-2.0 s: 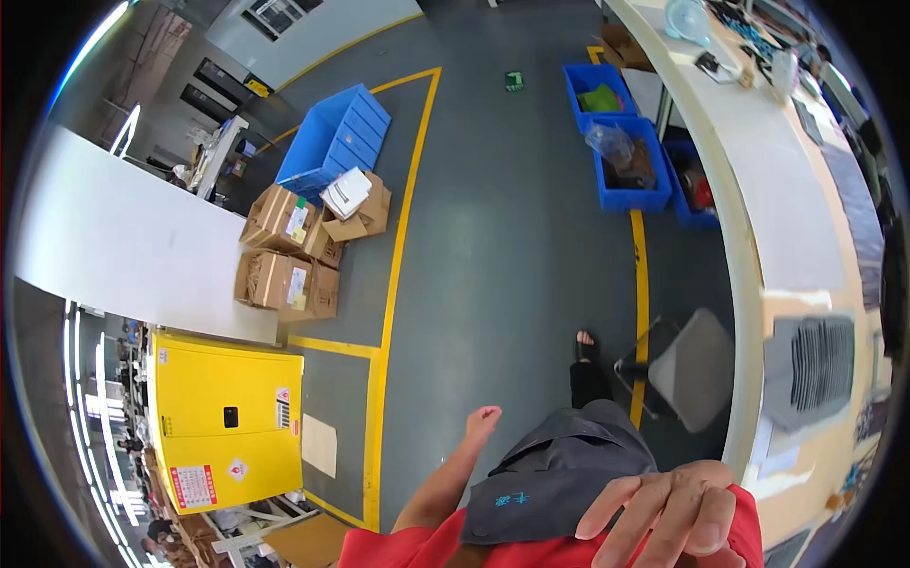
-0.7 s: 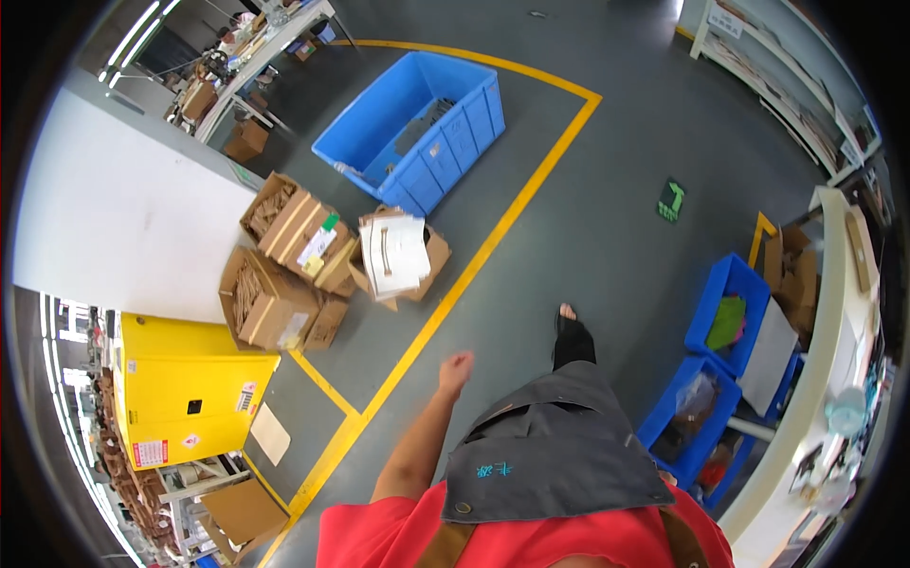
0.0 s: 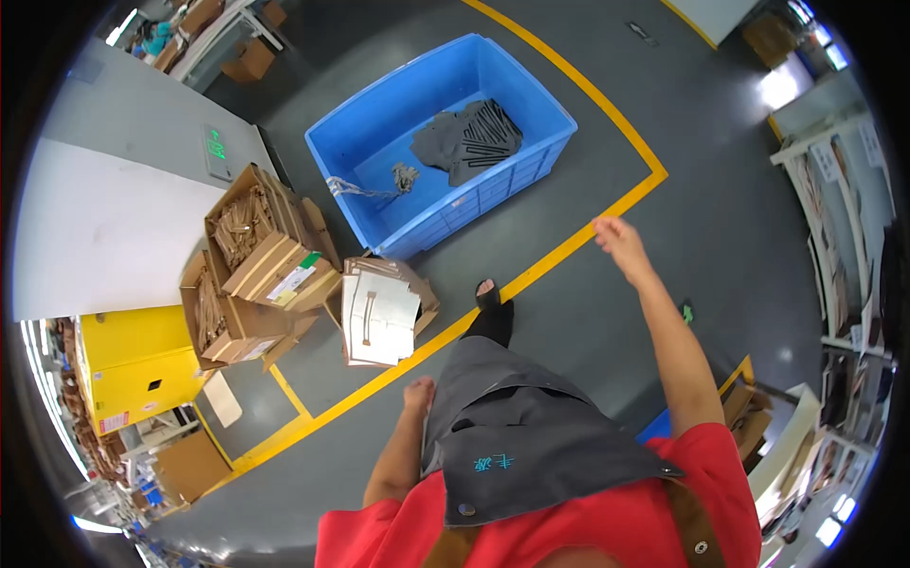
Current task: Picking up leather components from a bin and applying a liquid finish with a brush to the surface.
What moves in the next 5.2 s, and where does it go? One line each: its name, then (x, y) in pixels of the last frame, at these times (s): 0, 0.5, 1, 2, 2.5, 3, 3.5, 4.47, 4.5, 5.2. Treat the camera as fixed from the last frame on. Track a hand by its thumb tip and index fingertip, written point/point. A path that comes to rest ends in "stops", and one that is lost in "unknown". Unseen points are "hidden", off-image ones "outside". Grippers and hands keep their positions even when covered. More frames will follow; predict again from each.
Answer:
stack of gray leather pieces: (475, 158) (475, 158) (475, 158) (479, 170) (482, 185) (480, 191) (460, 156) stops
left hand: (430, 376)/(431, 378) (417, 262)/(418, 263) (449, 212)/(447, 216) (466, 183)/(458, 184) (477, 185)/(475, 187) (473, 190)/(471, 190) (458, 153)/(451, 156) (462, 151)/(458, 155) (462, 150)/(459, 155) (472, 146)/(461, 156)
right hand: (598, 226)/(592, 224) (568, 146)/(565, 151) (524, 133)/(524, 131) (476, 156)/(474, 145) (482, 172)/(482, 163) (480, 184)/(474, 184) (471, 147)/(474, 141) (474, 155)/(476, 152) (474, 156)/(477, 152) (480, 144)/(483, 129)

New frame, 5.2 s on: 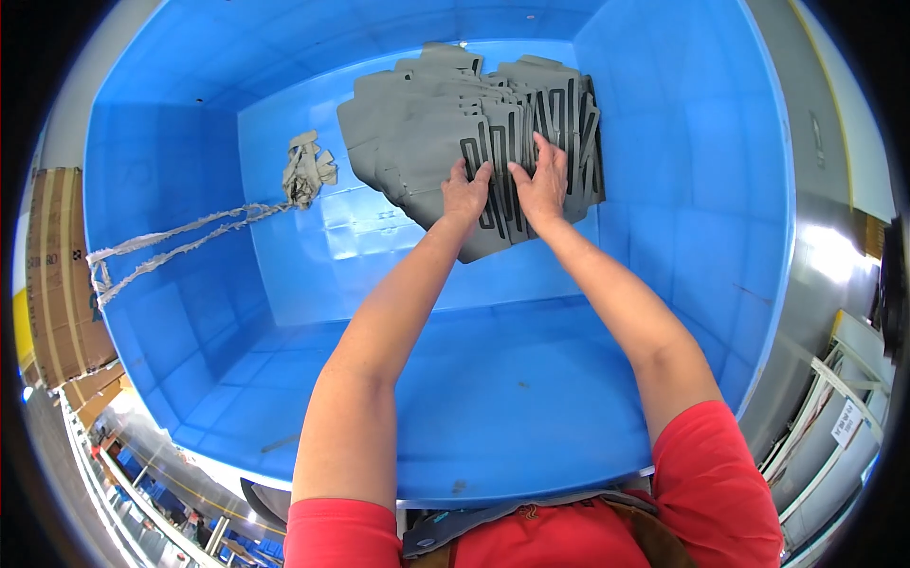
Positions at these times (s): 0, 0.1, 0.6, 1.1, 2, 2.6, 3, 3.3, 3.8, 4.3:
stack of gray leather pieces: (448, 173) (460, 171) (459, 175) (463, 170) (454, 166) (451, 165) (437, 166) (448, 174) (560, 212) (784, 478)
left hand: (494, 163)/(465, 160) (492, 165)/(465, 156) (476, 166)/(454, 155) (464, 168)/(452, 156) (462, 173)/(457, 156) (459, 172)/(457, 154) (451, 173)/(451, 159) (413, 178)/(414, 167) (321, 325)/(347, 303) (298, 551)/(305, 534)
right hand: (515, 166)/(541, 137) (518, 153)/(543, 123) (506, 128)/(527, 111) (474, 151)/(487, 133) (492, 183)/(506, 166) (470, 193)/(490, 174) (477, 191)/(488, 181) (480, 185)/(486, 177) (598, 239)/(601, 205) (783, 530)/(789, 481)

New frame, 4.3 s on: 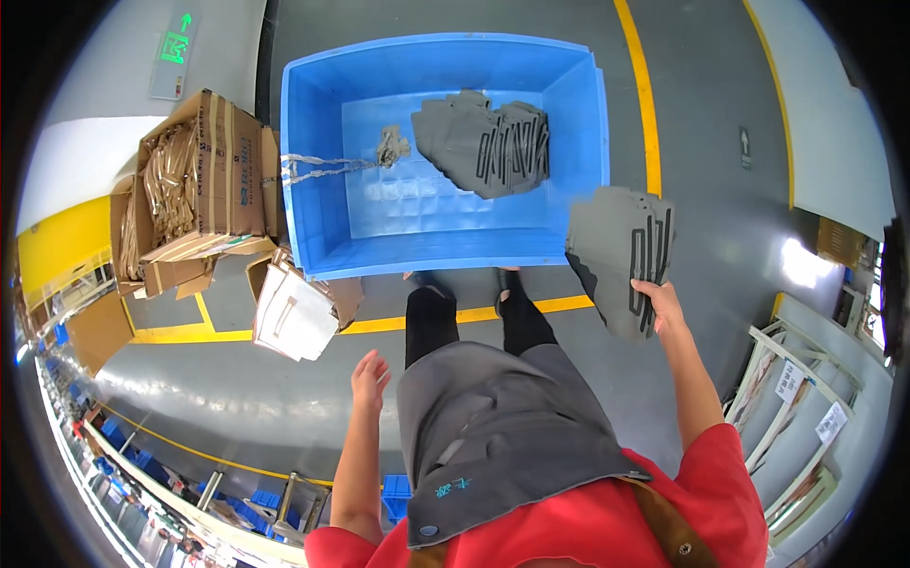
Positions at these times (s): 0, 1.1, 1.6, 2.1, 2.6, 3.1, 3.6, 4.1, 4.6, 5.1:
stack of gray leather pieces: (621, 258) (325, 440) (267, 472) (253, 516) (265, 540) (237, 538) (252, 543) (268, 538) (267, 541) (268, 549)
left hand: (373, 358)/(374, 352) (451, 501)/(455, 494) (399, 494)/(400, 488) (356, 516)/(355, 512) (287, 539)/(284, 532) (261, 556)/(255, 550) (268, 556)/(266, 552) (278, 547)/(281, 542) (273, 551)/(277, 551) (260, 550)/(260, 551)
right hand: (633, 281)/(635, 271) (331, 455)/(323, 437) (270, 479)/(269, 472) (247, 520)/(244, 510) (242, 562)/(247, 561) (224, 546)/(229, 546) (241, 551)/(249, 551) (261, 549)/(265, 548) (254, 540)/(254, 542) (249, 547)/(250, 549)

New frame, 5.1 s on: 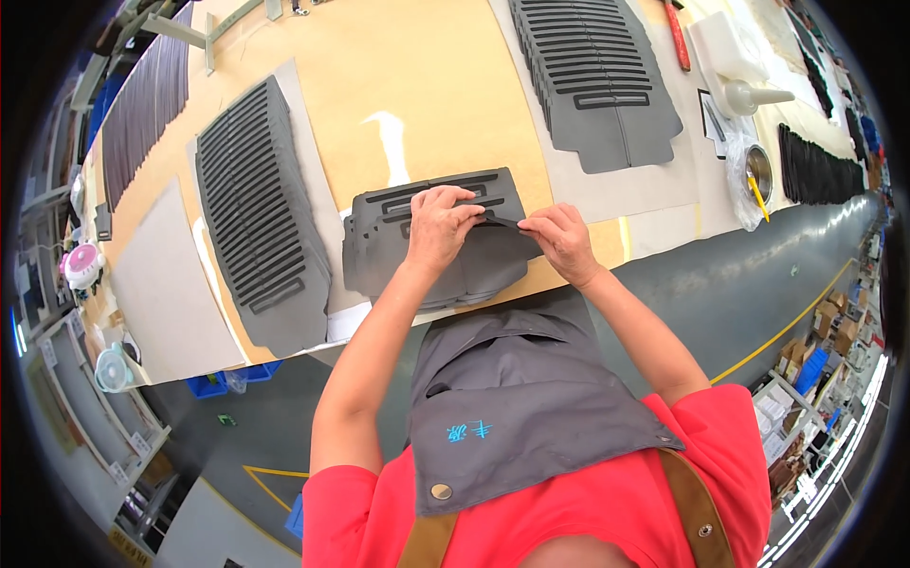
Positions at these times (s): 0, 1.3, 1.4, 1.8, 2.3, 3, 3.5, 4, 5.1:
gray leather piece with black slot: (462, 248) (612, 138) (612, 140) (613, 142) (610, 143) (620, 139) (620, 139) (620, 139) hidden
gray leather piece with black slot: hidden (458, 243) (458, 243) (458, 243) (458, 243) (461, 252) (457, 251) (519, 241) (613, 151)
left hand: (477, 219)/(478, 209) (535, 123)/(529, 131) (536, 124)/(528, 132) (537, 128)/(530, 134) (535, 126)/(526, 131) (504, 214)/(502, 208) (507, 211)/(507, 201) (469, 229)/(470, 215) (546, 131)/(532, 140)
right hand: (529, 231)/(528, 222) (648, 113)/(651, 118) (647, 113)/(651, 118) (646, 114)/(650, 119) (642, 113)/(649, 116) (550, 211)/(546, 196) (526, 213)/(529, 204) (576, 212)/(577, 203) (648, 123)/(653, 129)

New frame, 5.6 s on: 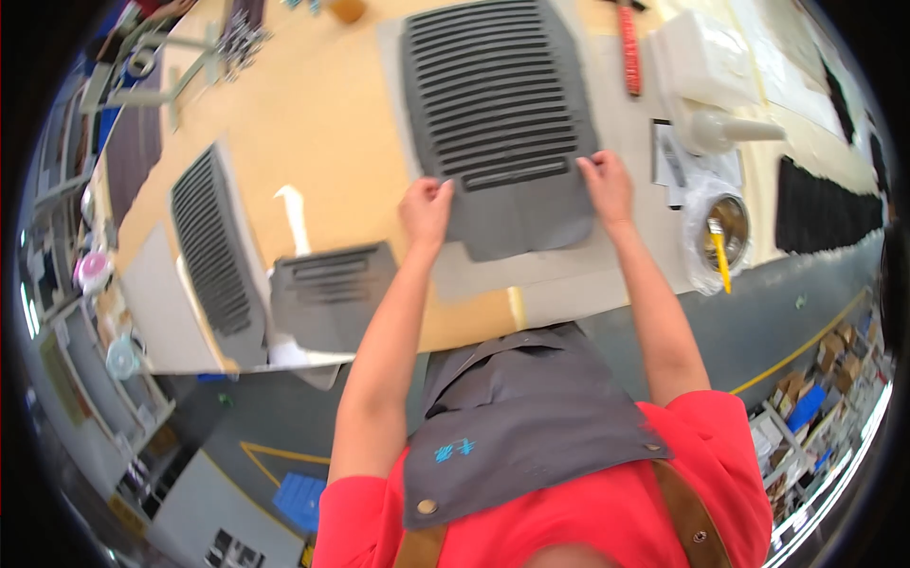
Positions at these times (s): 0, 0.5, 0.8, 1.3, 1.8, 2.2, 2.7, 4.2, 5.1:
gray leather piece with black slot: (333, 311) (333, 311) (332, 317) (345, 332) (498, 233) (520, 214) (520, 214) (518, 217) hidden
gray leather piece with black slot: hidden hidden hidden (333, 291) (333, 291) (333, 291) (333, 291) (334, 306) (519, 227)
left hand: (447, 182)/(434, 187) (387, 274)/(383, 262) (390, 270)/(385, 264) (323, 302)/(321, 293) (428, 217)/(429, 227) (448, 191)/(440, 201) (449, 195)/(438, 204) (375, 263)/(368, 256) (447, 204)/(445, 210)
right hand: (580, 161)/(595, 160) (498, 221)/(500, 207) (432, 279)/(432, 264) (405, 306)/(407, 297) (594, 192)/(593, 193) (587, 169)/(596, 172) (585, 173)/(594, 174) (401, 273)/(401, 253) (601, 183)/(607, 187)

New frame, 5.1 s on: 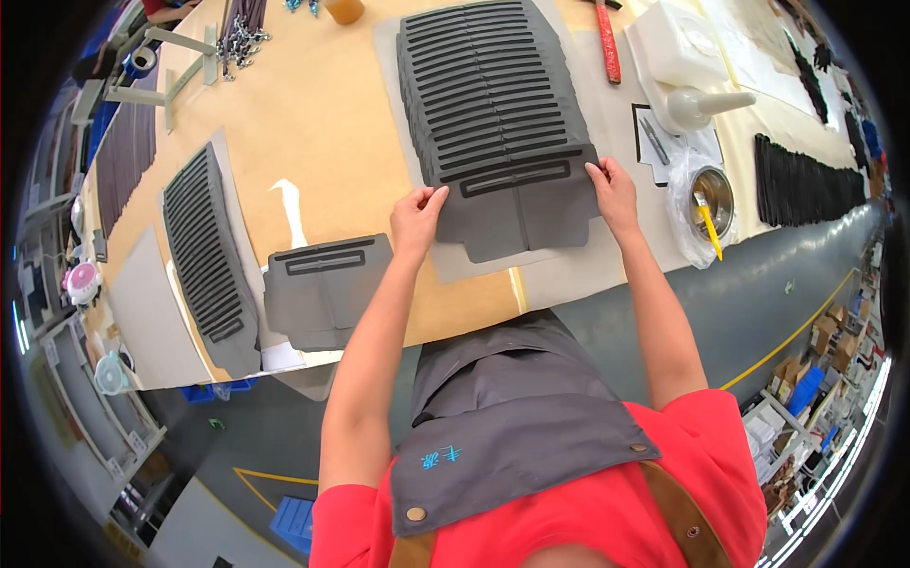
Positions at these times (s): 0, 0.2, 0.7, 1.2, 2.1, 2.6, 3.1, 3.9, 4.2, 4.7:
gray leather piece with black slot: (330, 290) (330, 290) (330, 290) (330, 290) (345, 296) (437, 256) (521, 214) (521, 216) (518, 215) (513, 218)
left hand: (443, 191)/(440, 199) (444, 187)/(438, 196) (442, 191)/(433, 200) (431, 199)/(412, 195) (363, 261)/(357, 249) (362, 260)/(361, 263) (448, 197)/(443, 205) (446, 198)/(439, 206) (445, 196)/(426, 198) (330, 250)/(322, 240)
right hand: (588, 165)/(593, 169) (577, 163)/(585, 167) (574, 165)/(582, 168) (592, 155)/(610, 146) (388, 264)/(391, 248) (529, 207)/(531, 206) (583, 166)/(590, 168) (576, 171)/(584, 172) (581, 167)/(596, 161) (497, 195)/(499, 180)

